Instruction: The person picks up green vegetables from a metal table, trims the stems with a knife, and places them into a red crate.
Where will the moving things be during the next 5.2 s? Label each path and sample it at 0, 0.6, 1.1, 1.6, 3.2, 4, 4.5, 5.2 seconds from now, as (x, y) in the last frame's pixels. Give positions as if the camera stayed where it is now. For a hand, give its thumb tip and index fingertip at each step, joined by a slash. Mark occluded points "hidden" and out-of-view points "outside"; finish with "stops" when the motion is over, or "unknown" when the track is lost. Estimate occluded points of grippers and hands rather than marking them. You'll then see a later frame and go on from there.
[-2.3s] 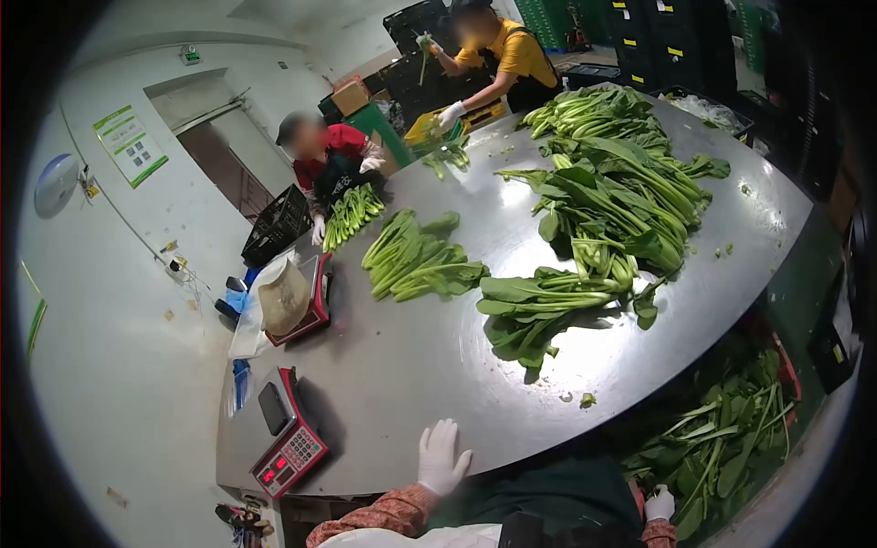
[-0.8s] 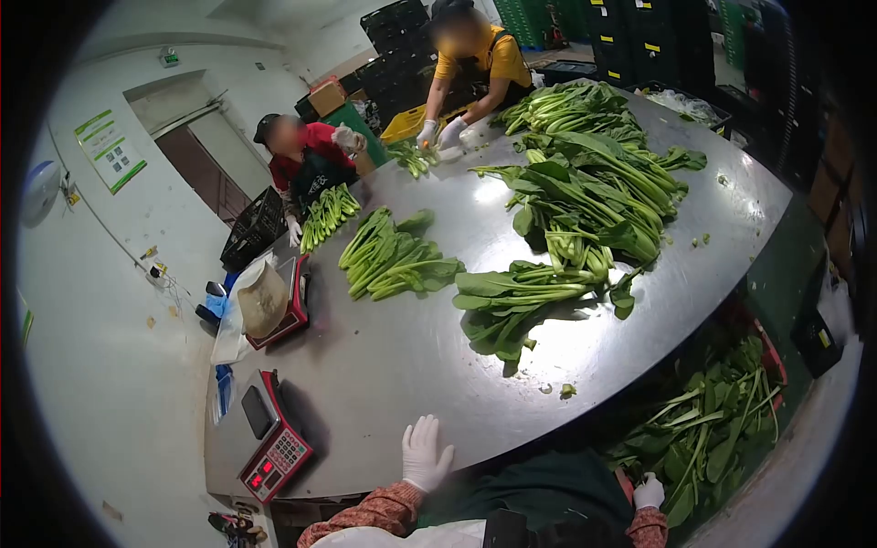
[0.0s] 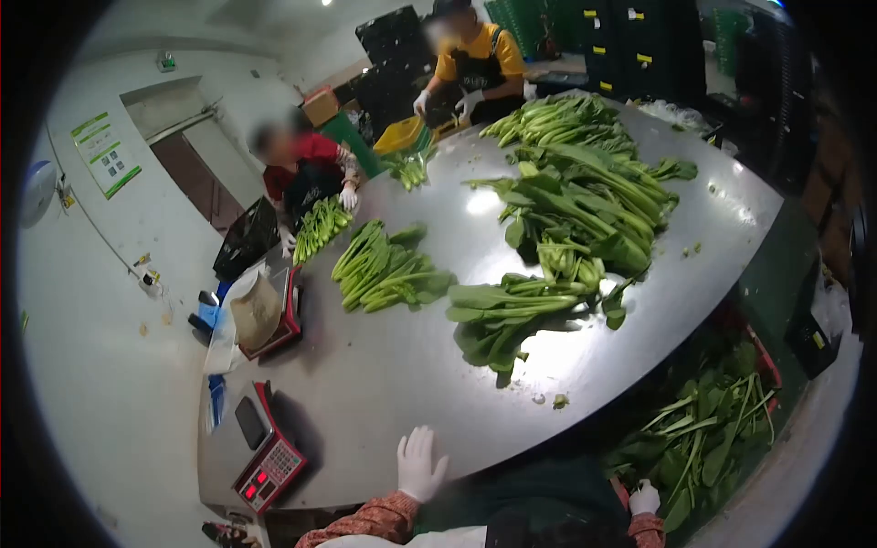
orange-handled knife: hidden hidden hidden hidden (646, 453) (645, 487) (645, 496) (643, 489)
right hand: (636, 493)/(640, 486) (635, 492)/(640, 487) (636, 492)/(641, 486) (650, 482)/(652, 475) (606, 424)/(608, 409) (689, 413)/(686, 402) (671, 459)/(666, 454) (649, 465)/(645, 466)

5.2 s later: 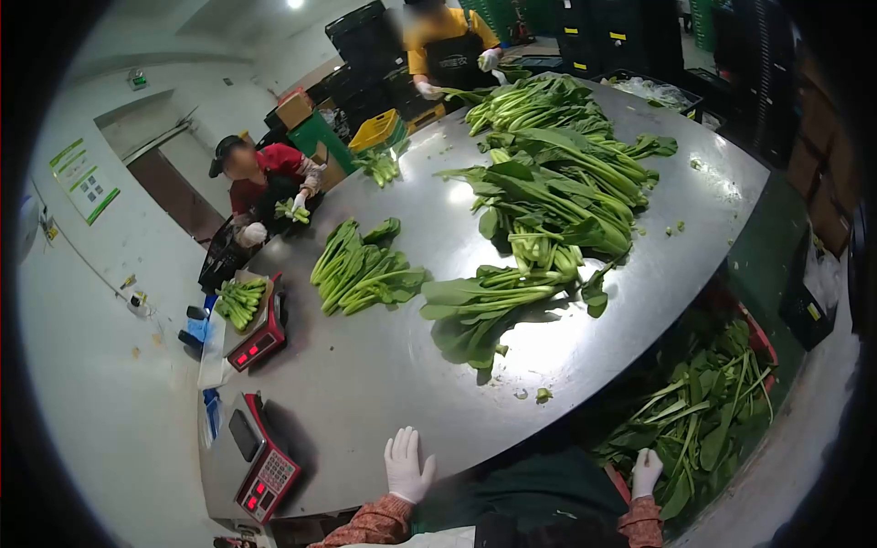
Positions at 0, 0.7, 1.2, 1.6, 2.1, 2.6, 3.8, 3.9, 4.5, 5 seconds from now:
orange-handled knife: (639, 477) (636, 469) (631, 473) (626, 474) (626, 476) (631, 480) (709, 414) (709, 414) (740, 437) (726, 423)
leafy green vegetable: hidden hidden hidden hidden hidden (489, 299) (679, 394) (686, 399) (701, 424) (657, 416)
right hand: (643, 452)/(640, 453) (660, 438)/(652, 436) (656, 440)/(649, 438) (653, 439)/(645, 438) (649, 444)/(642, 443) (653, 453)/(646, 451) (711, 415)/(722, 392) (711, 414)/(720, 397) (716, 435)/(718, 412) (704, 416)/(706, 418)

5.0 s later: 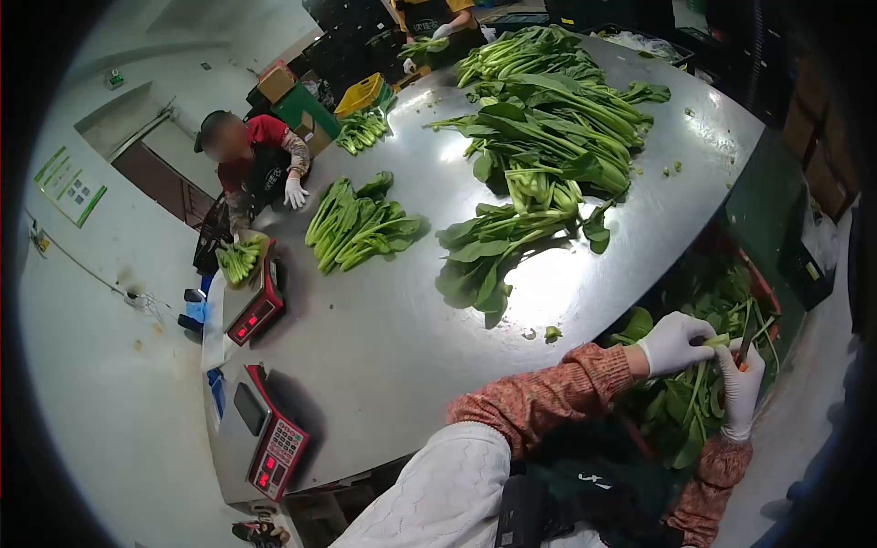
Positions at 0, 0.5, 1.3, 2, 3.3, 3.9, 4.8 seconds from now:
orange-handled knife: (743, 356) (761, 363) (728, 389) (692, 351) (693, 353) (714, 383) (677, 343)
leafy green vegetable: (678, 340) (669, 327) (397, 238) (397, 238) (397, 238) (397, 238) hidden
leafy green vegetable: hidden hidden (515, 230) (520, 246) (498, 308) (504, 312) (428, 325)
bunch of long outer leaves: hidden hidden hidden hidden (647, 235) (717, 286) (628, 286)
left hand: (712, 352)/(712, 340) (705, 341)/(705, 322) (527, 241)/(516, 232) (528, 261)/(530, 244) (554, 315)/(556, 285) (577, 325)/(584, 302) (508, 314)/(519, 299)
right hand: (720, 349)/(722, 351) (745, 351)/(750, 351) (721, 377)/(727, 362) (677, 343)/(679, 323) (706, 309)/(703, 299) (735, 353)/(732, 343) (667, 336)/(675, 332)

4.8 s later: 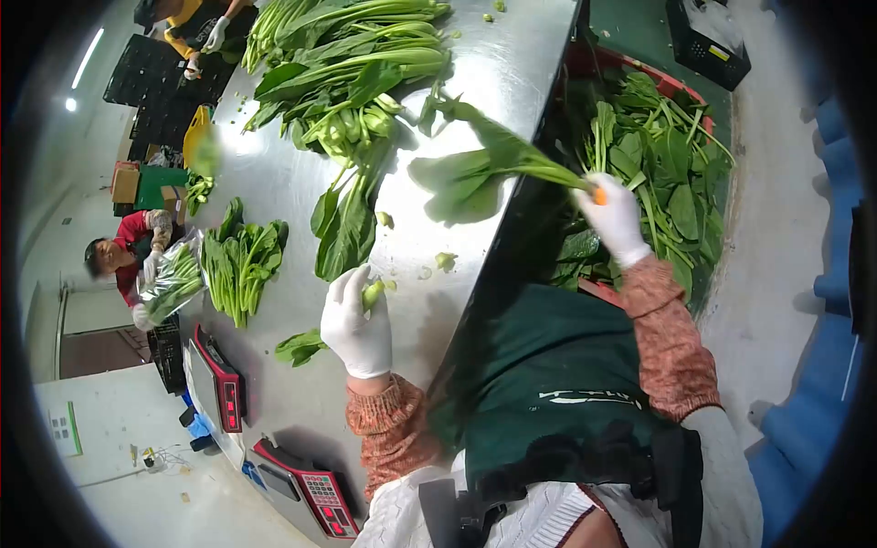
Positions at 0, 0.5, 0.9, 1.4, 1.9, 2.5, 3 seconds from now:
orange-handled knife: (596, 193) (666, 238) (647, 227) (702, 149) (705, 186) (745, 165) (736, 165)
leafy green vegetable: (326, 329) (291, 244) (291, 244) hidden hidden hidden hidden
leafy green vegetable: hidden (365, 165) (388, 191) (606, 171) (646, 183) (686, 212) (676, 189)
left hand: (370, 283)/(367, 265) (372, 167)/(359, 164) (386, 202)/(382, 193) (578, 186)/(584, 145) (656, 185)/(656, 161) (682, 163)/(679, 150) (686, 187)/(676, 151)
right hand: (579, 191)/(587, 182) (655, 233)/(660, 223) (627, 220)/(621, 207) (654, 160)/(652, 123) (711, 181)/(713, 154) (726, 161)/(708, 144) (714, 160)/(706, 135)

